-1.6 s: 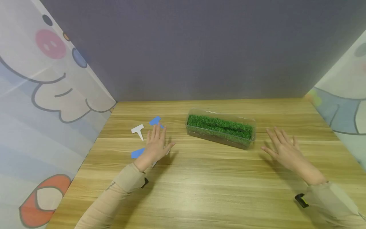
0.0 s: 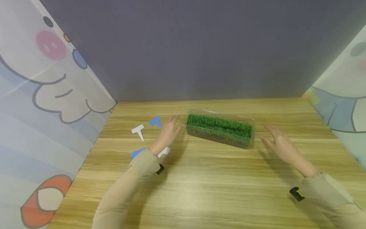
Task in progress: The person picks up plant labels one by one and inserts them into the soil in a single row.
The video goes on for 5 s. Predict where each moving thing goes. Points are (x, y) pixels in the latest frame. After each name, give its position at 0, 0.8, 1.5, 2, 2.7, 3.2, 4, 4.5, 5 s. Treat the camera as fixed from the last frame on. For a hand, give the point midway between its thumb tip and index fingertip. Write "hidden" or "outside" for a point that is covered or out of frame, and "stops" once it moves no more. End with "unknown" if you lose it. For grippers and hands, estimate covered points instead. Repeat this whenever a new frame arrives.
clear planter with green grass: (220, 129) (220, 129) (220, 129) (220, 129) (218, 132) (216, 134) (214, 137) stops
left hand: (180, 121) (187, 115) (187, 116) (187, 118) (183, 124) (180, 130) (178, 135) stops
right hand: (267, 131) (261, 127) (260, 129) (260, 129) (257, 130) (256, 131) stops

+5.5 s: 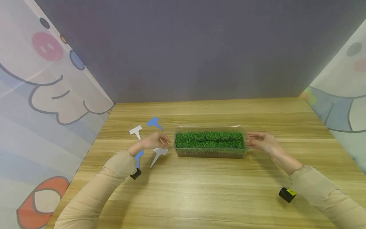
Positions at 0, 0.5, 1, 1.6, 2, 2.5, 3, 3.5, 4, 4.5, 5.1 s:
white T-shaped plant label: (159, 153) (159, 153) (159, 153) (160, 153) (160, 153) (159, 152) (159, 152) (160, 149) (159, 143) (159, 134) (168, 125)
left hand: (166, 146) (162, 152) (159, 154) (160, 154) (159, 155) (158, 154) (158, 153) (161, 147) (160, 141) (159, 131) (167, 123)

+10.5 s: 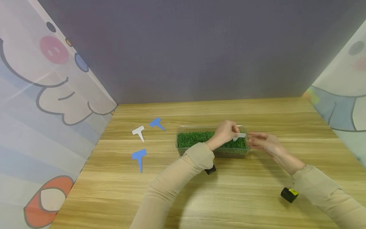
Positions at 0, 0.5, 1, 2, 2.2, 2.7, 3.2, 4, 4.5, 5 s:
left hand: (241, 136) (242, 135) (238, 135) (213, 134) (207, 134) (194, 133) (178, 135) (155, 143) (146, 148) (142, 152)

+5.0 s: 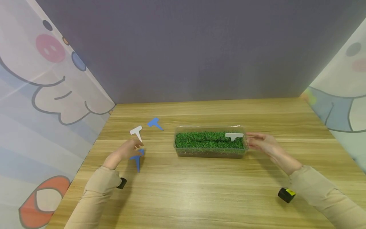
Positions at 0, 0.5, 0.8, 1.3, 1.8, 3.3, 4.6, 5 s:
blue T-shaped plant label: (137, 158) (137, 158) (137, 158) (138, 156) (138, 156) (136, 153) (154, 133) (162, 128)
left hand: (139, 152) (136, 155) (135, 157) (136, 157) (136, 157) (134, 151) (152, 130) (161, 125)

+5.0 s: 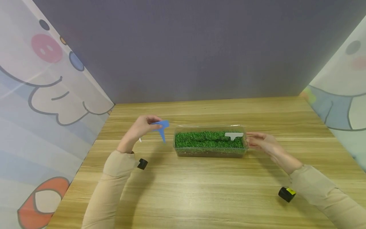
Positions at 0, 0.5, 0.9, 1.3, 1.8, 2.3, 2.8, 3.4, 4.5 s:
blue T-shaped plant label: (161, 128) (173, 123) (186, 122) (196, 124) (206, 125) (214, 130) (218, 132) (217, 134) (217, 136)
left hand: (160, 125) (173, 119) (188, 119) (198, 121) (210, 124) (218, 129) (222, 132) (221, 134) (220, 136)

